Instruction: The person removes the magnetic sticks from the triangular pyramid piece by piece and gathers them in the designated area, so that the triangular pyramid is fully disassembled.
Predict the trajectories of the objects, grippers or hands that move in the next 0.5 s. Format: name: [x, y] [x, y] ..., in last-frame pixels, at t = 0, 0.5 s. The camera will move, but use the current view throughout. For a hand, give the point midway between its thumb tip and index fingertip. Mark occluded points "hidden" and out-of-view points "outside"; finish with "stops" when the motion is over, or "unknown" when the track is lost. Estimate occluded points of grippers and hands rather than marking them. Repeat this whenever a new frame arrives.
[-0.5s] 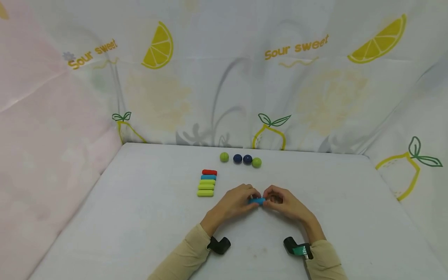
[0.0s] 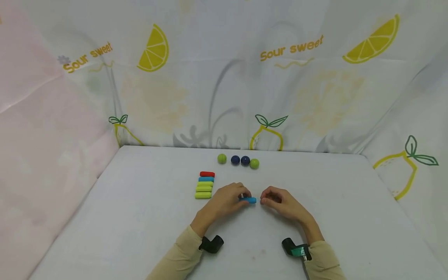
blue magnetic stick: [249, 200] [222, 197]
left hand: [246, 202] [218, 199]

